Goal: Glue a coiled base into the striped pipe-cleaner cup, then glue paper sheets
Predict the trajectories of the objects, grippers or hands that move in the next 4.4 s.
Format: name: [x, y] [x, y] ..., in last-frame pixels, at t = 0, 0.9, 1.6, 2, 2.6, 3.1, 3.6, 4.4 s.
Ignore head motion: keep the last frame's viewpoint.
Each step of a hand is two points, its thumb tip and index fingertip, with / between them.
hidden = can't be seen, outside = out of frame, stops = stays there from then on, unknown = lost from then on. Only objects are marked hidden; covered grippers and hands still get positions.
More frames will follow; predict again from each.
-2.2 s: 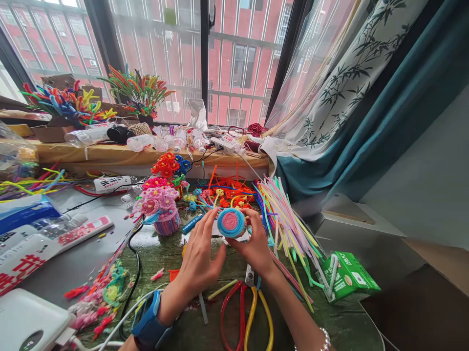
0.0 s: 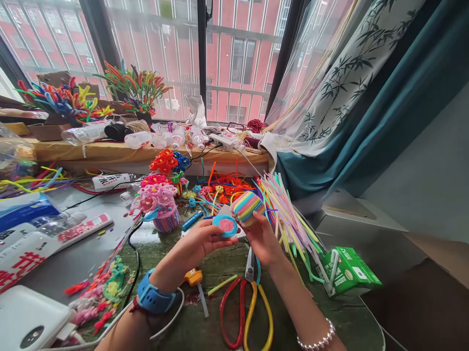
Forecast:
striped pipe-cleaner cup: [248, 208] [237, 215] [231, 219] [231, 217] [232, 216] [234, 217] [231, 219] [229, 221]
blue and pink coiled base: [225, 226] [223, 228] [226, 232] [226, 230] [224, 227] [219, 226] [218, 230] [216, 232]
left hand: [228, 231]/[230, 225] [227, 225]/[219, 225] [226, 226]/[219, 227] [226, 225]/[215, 223] [226, 225]/[223, 241] [217, 217]/[221, 242] [222, 229]/[218, 243] [223, 227]/[218, 239]
right hand: [251, 212]/[247, 206] [243, 212]/[229, 217] [237, 216]/[223, 224] [237, 216]/[224, 222] [238, 216]/[227, 221] [229, 231]/[238, 206] [226, 234]/[234, 212] [224, 234]/[233, 212]

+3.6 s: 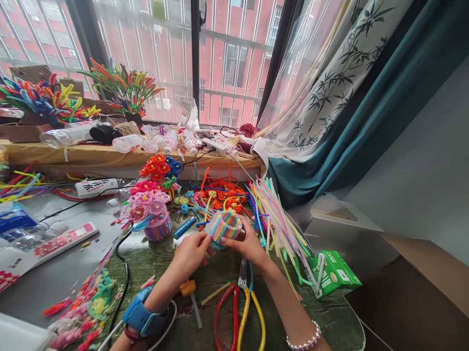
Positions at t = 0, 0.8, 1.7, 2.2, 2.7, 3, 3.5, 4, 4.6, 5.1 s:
striped pipe-cleaner cup: [225, 226] [223, 228] [221, 229] [220, 230] [218, 234] [214, 238] [212, 242] stops
left hand: [217, 237]/[212, 251] [217, 235]/[213, 247] [215, 248]/[217, 226] [219, 247]/[218, 229] [219, 249]/[218, 228] [216, 254]/[214, 232] [214, 258]/[210, 230] [212, 258]/[203, 224] [213, 250]/[200, 224] [208, 238]/[200, 223]
right hand: [221, 242]/[228, 219] [219, 243]/[227, 219] [216, 247]/[224, 219] [213, 251]/[221, 218] [211, 254]/[218, 222] [206, 259]/[213, 228] [259, 209]/[255, 206] [263, 210]/[260, 210] [256, 217]/[260, 213] [251, 212]/[253, 218]

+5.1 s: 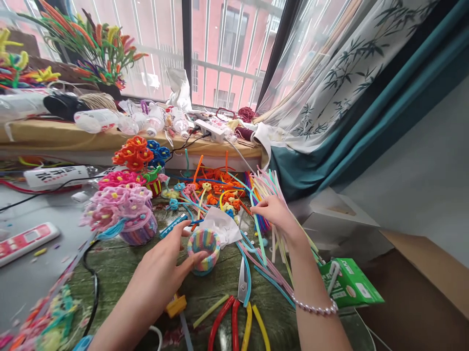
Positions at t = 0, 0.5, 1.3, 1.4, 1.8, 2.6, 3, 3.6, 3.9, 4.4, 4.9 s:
striped pipe-cleaner cup: [203, 252] [204, 262] [204, 262] [204, 262] [206, 256] [235, 232] [236, 240] [230, 243] [228, 244] [213, 260] [211, 266]
blue and pink coiled base: hidden hidden hidden hidden hidden [208, 262] [212, 264] [199, 242] [192, 230] [183, 223] [182, 223]
pale green pipe cleaner: [254, 214] [223, 220] [212, 230] [220, 211] [250, 224] [256, 237] stops
left hand: [201, 247]/[192, 225] [209, 234]/[219, 224] [194, 227]/[197, 227] [186, 225]/[193, 217] [212, 261]/[210, 229] [204, 276]/[206, 258] [207, 277]/[210, 256] [199, 261]/[204, 260] [194, 236]/[187, 241] [184, 227]/[178, 227] [184, 225]/[177, 226]
right hand: [252, 210]/[254, 217] [236, 246]/[239, 253] [223, 234]/[227, 245] [234, 223]/[234, 233] [260, 217]/[260, 214] [239, 223]/[231, 211] [244, 225]/[230, 221] [229, 251]/[225, 225] [216, 266]/[229, 221] [204, 269]/[208, 231] [201, 288]/[205, 235]

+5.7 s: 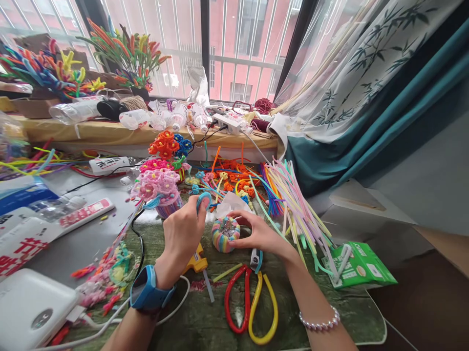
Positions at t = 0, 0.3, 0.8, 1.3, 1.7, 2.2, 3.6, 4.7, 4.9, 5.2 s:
blue and pink coiled base: [204, 202] [205, 202] [205, 203] [206, 202] [213, 210] [221, 221] [223, 229] stops
left hand: [205, 203]/[200, 204] [207, 203]/[202, 205] [207, 204]/[202, 205] [206, 201]/[204, 201] [213, 205]/[213, 205] [222, 213]/[221, 209] [225, 218]/[229, 217] [213, 213]/[223, 212] stops

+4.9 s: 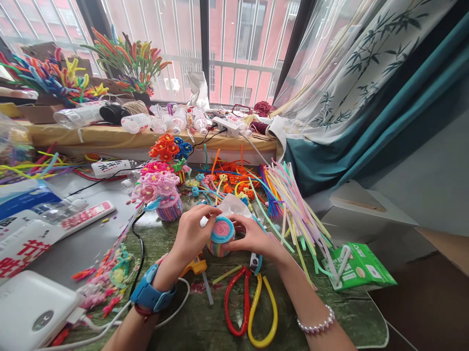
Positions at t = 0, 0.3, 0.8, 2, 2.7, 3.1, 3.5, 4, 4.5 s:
blue and pink coiled base: [221, 230] [221, 230] [221, 229] [221, 228] [223, 225] [223, 225] [221, 224] [215, 215] [219, 217]
left hand: [214, 215]/[223, 215] [211, 213]/[220, 214] [213, 213]/[220, 215] [213, 216]/[221, 215] [230, 236]/[233, 213] [232, 240]/[234, 215] [229, 234]/[231, 210] [221, 213]/[222, 206] [226, 218]/[225, 208]
right hand: [222, 252]/[219, 224] [221, 252]/[219, 223] [221, 251]/[219, 220] [221, 247]/[219, 220] [222, 241]/[222, 215] [222, 242]/[222, 216] [222, 242]/[222, 213] [222, 243]/[221, 217] [221, 246]/[221, 219]

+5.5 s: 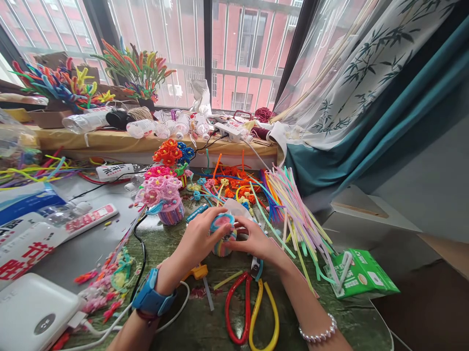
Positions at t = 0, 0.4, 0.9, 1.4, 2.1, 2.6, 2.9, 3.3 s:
left hand: [228, 223]/[228, 213] [232, 236]/[233, 219] [232, 235]/[234, 222] [231, 247]/[234, 223] [227, 235]/[228, 214] [229, 248]/[234, 223] [228, 236]/[232, 222] [229, 236]/[232, 222]
right hand: [223, 247]/[223, 225] [223, 246]/[223, 220] [223, 244]/[223, 224] [223, 245]/[224, 225] [222, 250]/[223, 220] [219, 257]/[218, 222] [220, 257]/[219, 222] [231, 229]/[228, 209]

